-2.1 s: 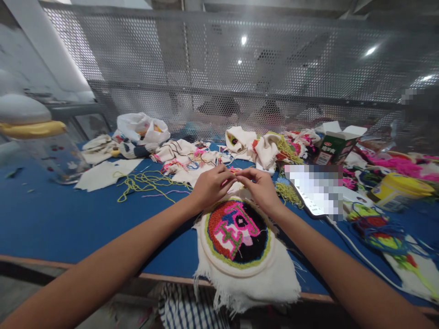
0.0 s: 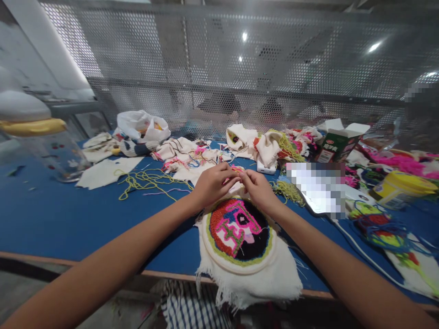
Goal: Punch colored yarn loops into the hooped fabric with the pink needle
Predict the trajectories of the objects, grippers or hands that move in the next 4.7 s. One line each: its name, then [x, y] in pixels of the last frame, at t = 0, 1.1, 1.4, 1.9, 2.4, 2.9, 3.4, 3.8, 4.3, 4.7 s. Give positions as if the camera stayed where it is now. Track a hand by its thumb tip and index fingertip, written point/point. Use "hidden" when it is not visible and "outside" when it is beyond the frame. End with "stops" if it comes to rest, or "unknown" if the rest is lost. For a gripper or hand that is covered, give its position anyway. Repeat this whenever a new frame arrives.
pink punch needle: hidden hidden hidden [234, 196] [250, 188] [248, 172] stops
yellow-green yarn strand: [150, 183] [152, 179] [155, 175] [161, 167] [160, 165] [161, 164] [159, 164] stops
left hand: [239, 179]/[239, 178] [262, 169]/[263, 172] [272, 154]/[268, 160] [253, 161]/[253, 166] [243, 160]/[242, 167] [239, 157]/[238, 163] [237, 158]/[237, 163] [236, 157]/[235, 163] [237, 156]/[236, 162] [236, 154]/[238, 142]
right hand: [238, 172]/[241, 184] [226, 193]/[217, 187] [232, 189]/[231, 188] [236, 186]/[235, 187] [245, 185]/[248, 189] [241, 171]/[245, 182] [243, 170]/[239, 174] [242, 171]/[238, 172] stops

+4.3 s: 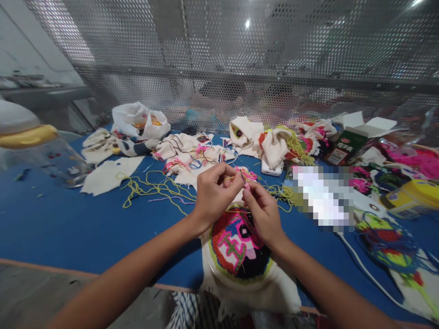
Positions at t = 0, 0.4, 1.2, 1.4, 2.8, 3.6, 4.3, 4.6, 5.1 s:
pink punch needle: [246, 188] [249, 188] [249, 190] [250, 189] [257, 211] [256, 212] [256, 213] [257, 214] [267, 194]
left hand: [239, 175]/[238, 182] [239, 171]/[241, 158] [241, 178]/[248, 181] [241, 177]/[251, 179] [249, 178]/[246, 166] [246, 174]/[244, 167] [245, 174]/[243, 169] [245, 170]/[246, 168] [264, 215]/[268, 208]
right hand: [243, 190]/[238, 188] [244, 189]/[239, 186] [244, 187]/[242, 184] [247, 186]/[243, 177] [248, 186]/[247, 180] [246, 188]/[243, 181] [245, 189]/[242, 179] [245, 187]/[242, 177] [273, 171]/[282, 165]

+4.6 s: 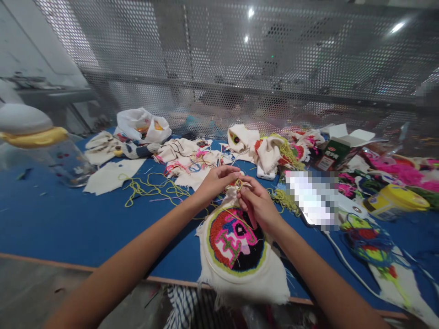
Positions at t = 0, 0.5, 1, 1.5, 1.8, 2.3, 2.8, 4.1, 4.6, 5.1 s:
pink punch needle: [250, 211] [260, 195] [265, 192] [266, 192] [267, 191] [253, 196] [250, 198] [259, 182] [269, 183] [271, 185]
left hand: [240, 173]/[241, 171] [257, 212]/[261, 207] [241, 211]/[243, 218] [220, 213]/[222, 221] [218, 214]/[217, 220] [248, 202]/[252, 202] [249, 201]/[252, 194] [227, 215]/[223, 209] [252, 251]/[256, 227] [256, 308]/[263, 292]
right hand: [240, 187]/[238, 178] [265, 174]/[273, 169] [273, 172]/[281, 167] [275, 173]/[283, 167] [278, 173]/[286, 167] [256, 177]/[259, 167] [251, 179]/[255, 167] [245, 183]/[245, 189] [253, 188]/[254, 190] [252, 189]/[253, 191]

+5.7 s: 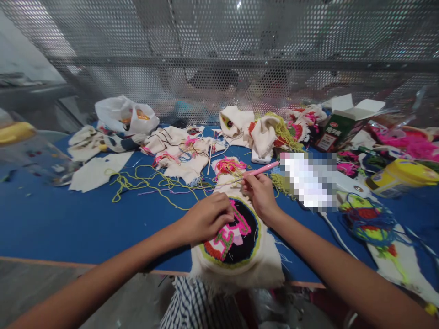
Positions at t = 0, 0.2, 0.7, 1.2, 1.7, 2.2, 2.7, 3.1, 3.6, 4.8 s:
pink punch needle: [262, 169] [261, 169] [261, 169] [262, 170] [261, 169] [265, 168] [248, 168] [245, 169] stops
embroidery hoop with stitched fabric: [229, 232] [229, 232] [229, 232] [229, 232] [229, 232] [229, 232] [223, 232] [213, 231] stops
left hand: [229, 215]/[227, 221] [203, 223]/[209, 230] [231, 200]/[230, 203] [155, 244]/[173, 245] [215, 258]/[234, 230] [219, 238]/[221, 244] [207, 235]/[210, 241] [192, 246]/[207, 224] [191, 250]/[203, 239] [198, 247]/[199, 254]
right hand: [243, 175]/[244, 176] [243, 175]/[243, 177] [243, 175]/[243, 177] [244, 175]/[245, 177] [244, 176]/[244, 177] [245, 174]/[246, 177] [235, 167]/[233, 179] [232, 242]/[229, 213] [234, 251]/[230, 248] [224, 239]/[219, 239]

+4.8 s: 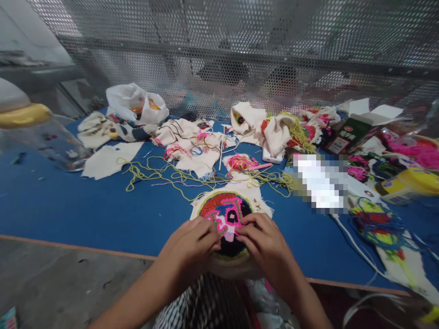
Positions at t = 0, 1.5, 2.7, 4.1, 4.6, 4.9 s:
left hand: [215, 239]/[216, 247] [159, 213]/[160, 205] [203, 227]/[210, 217] [154, 202]/[158, 201] [177, 211]/[182, 206] [186, 209]/[190, 206]
right hand: [241, 233]/[236, 234] [311, 228]/[305, 212] [236, 219]/[235, 218] [246, 205]/[241, 209] stops

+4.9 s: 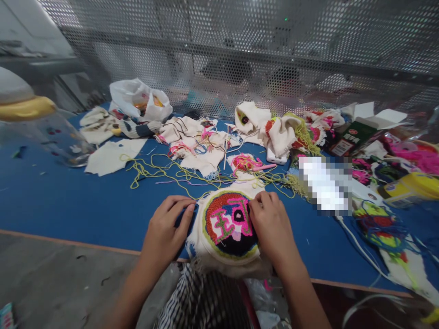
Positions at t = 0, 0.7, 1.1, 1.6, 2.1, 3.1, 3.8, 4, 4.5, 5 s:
embroidery hoop with stitched fabric: [233, 224] [231, 223] [232, 226] [232, 224] [232, 224] [231, 225] [236, 212] [234, 213] [230, 227] [235, 224]
left hand: [193, 208]/[197, 205] [216, 198]/[221, 192] [241, 188]/[239, 190] [221, 163]/[226, 154] [228, 171]/[232, 164] [236, 177]/[240, 174] [233, 176]/[238, 174] [234, 176]/[238, 177] [240, 189]/[244, 187] [239, 186]/[242, 185]
right hand: [254, 207]/[249, 208] [291, 199]/[293, 188] [279, 198]/[278, 192] [240, 200]/[239, 184] [244, 190]/[242, 183] [228, 258]/[218, 218] [236, 319]/[209, 265] [231, 257]/[221, 219] [221, 256]/[213, 222] [228, 278]/[218, 221]

